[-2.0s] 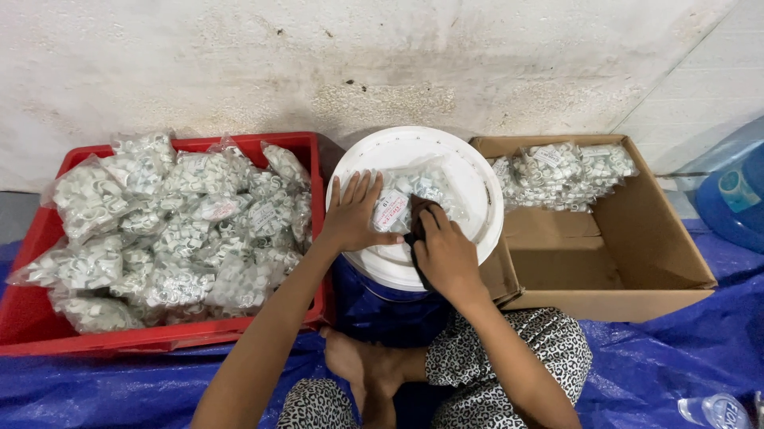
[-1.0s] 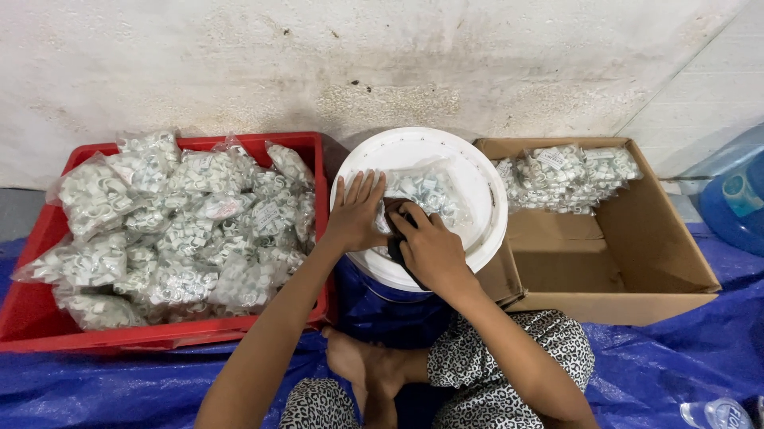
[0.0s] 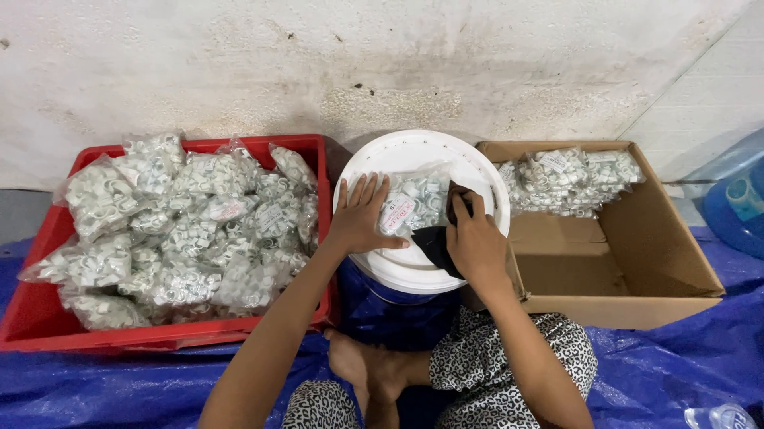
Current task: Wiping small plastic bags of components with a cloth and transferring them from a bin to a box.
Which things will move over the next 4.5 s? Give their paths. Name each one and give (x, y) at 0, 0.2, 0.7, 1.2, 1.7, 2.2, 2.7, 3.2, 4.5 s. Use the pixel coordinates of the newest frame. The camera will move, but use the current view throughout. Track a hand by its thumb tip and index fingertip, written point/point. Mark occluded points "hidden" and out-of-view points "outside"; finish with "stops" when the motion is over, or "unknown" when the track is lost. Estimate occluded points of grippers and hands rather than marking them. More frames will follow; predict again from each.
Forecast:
dark wiping cloth: (442, 236) (438, 238) (447, 236) (461, 229) (477, 220) (467, 228) stops
bag of white clips with red-printed label: (417, 201) (416, 202) (414, 198) (417, 195) (415, 194) (408, 197) (403, 194) (387, 165) (386, 188)
left hand: (407, 246)/(387, 179) (408, 246)/(387, 179) (405, 233)/(383, 177) (404, 223)/(381, 176) (403, 225)/(377, 174) (389, 190)/(360, 180) (369, 192)/(351, 176) (353, 159)/(335, 149) (389, 162)/(382, 149)
right hand: (456, 229)/(456, 200) (449, 235)/(451, 203) (458, 232)/(457, 199) (466, 219)/(469, 187) (472, 198)/(483, 176) (433, 179)/(447, 159) (428, 187)/(441, 180) (425, 166)/(439, 158) (391, 204)/(404, 201)

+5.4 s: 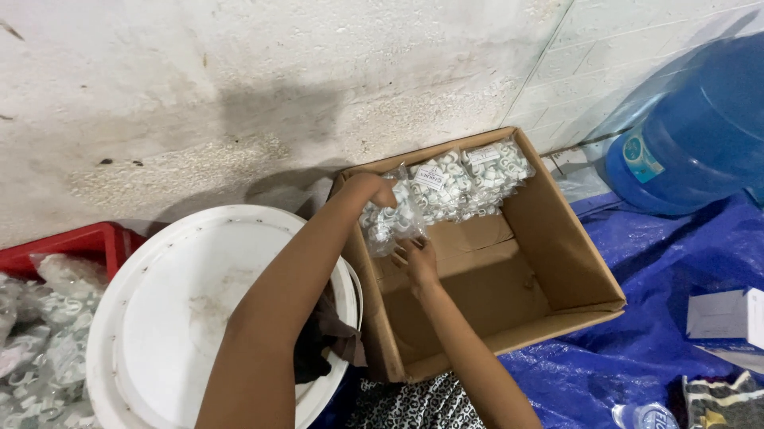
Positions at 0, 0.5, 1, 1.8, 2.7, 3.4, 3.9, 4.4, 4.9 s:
dark wiping cloth: (322, 340) (322, 340) (322, 340) (322, 340) (322, 340) (512, 282) (498, 297) (498, 284) (505, 288)
bag of white clips with red-printed label: (395, 217) (551, 221) stops
clear bag of white clips: (193, 312) (193, 312) (193, 312) (333, 231) (386, 254) (448, 243) stops
left hand: (396, 208)/(393, 182) (419, 185)/(431, 180) (306, 186)/(321, 177) (328, 223)/(316, 204) (391, 284)/(378, 206) (444, 265)/(434, 212) (442, 273)/(443, 216) (442, 271)/(441, 215) (442, 273)/(435, 215)
right hand: (398, 237)/(415, 238) (480, 261)/(478, 240) (385, 282)/(379, 262) (352, 225)/(359, 231) (437, 268)/(434, 243) (493, 243)/(494, 222) (459, 267)/(465, 239) (479, 249)/(464, 227) (480, 248)/(468, 224)

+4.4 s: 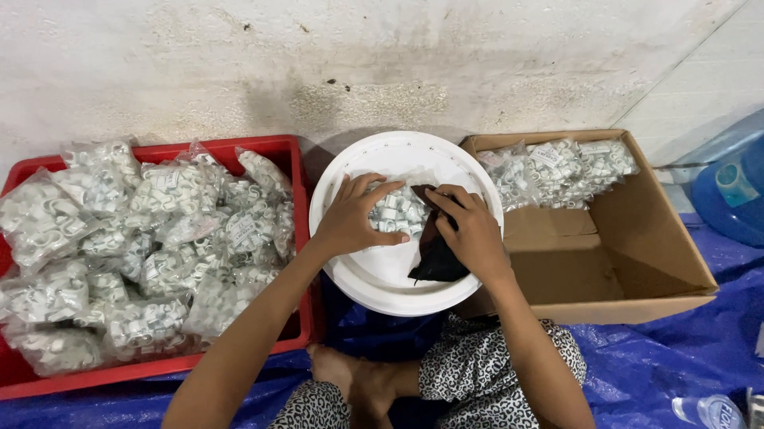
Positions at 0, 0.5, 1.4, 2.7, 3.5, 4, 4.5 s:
dark wiping cloth: (439, 242) (444, 245) (444, 234) (437, 257) (440, 260) (447, 266) (405, 270)
right hand: (441, 215)/(424, 194) (442, 215)/(428, 191) (445, 204)/(431, 183) (447, 226)/(433, 199) (446, 227)/(430, 205) (449, 241)/(431, 229) (398, 253)/(386, 232)

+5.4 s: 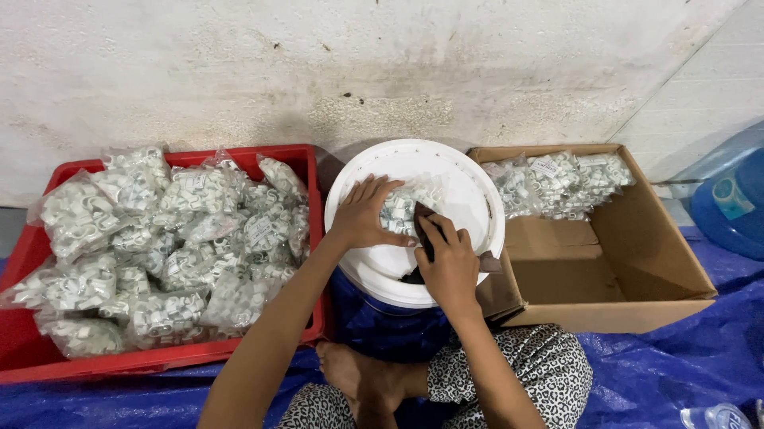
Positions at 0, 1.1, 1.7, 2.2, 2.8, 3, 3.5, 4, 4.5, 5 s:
left hand: (414, 246)/(403, 183) (417, 244)/(402, 184) (410, 244)/(401, 184) (407, 256)/(401, 182) (411, 244)/(392, 174) (403, 236)/(378, 178) (407, 241)/(391, 175) (404, 239)/(388, 172) (411, 238)/(385, 185) (409, 239)/(387, 182)
right hand: (422, 248)/(419, 222) (423, 249)/(421, 225) (418, 254)/(409, 233) (420, 253)/(415, 226) (422, 251)/(423, 219) (414, 254)/(405, 228) (414, 252)/(409, 220) stops

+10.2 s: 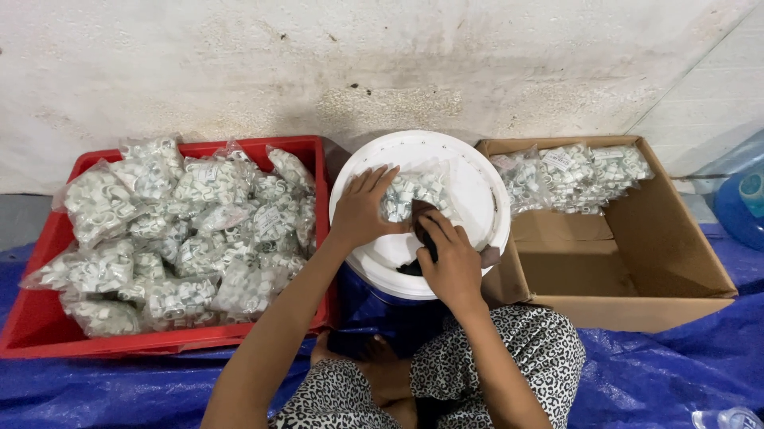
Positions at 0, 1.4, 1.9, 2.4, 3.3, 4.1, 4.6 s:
right hand: (424, 249)/(422, 218) (422, 249)/(420, 217) (425, 246)/(428, 212) (427, 244)/(435, 209) (421, 239)/(424, 208) (425, 240)/(433, 209) (418, 245)/(417, 214)

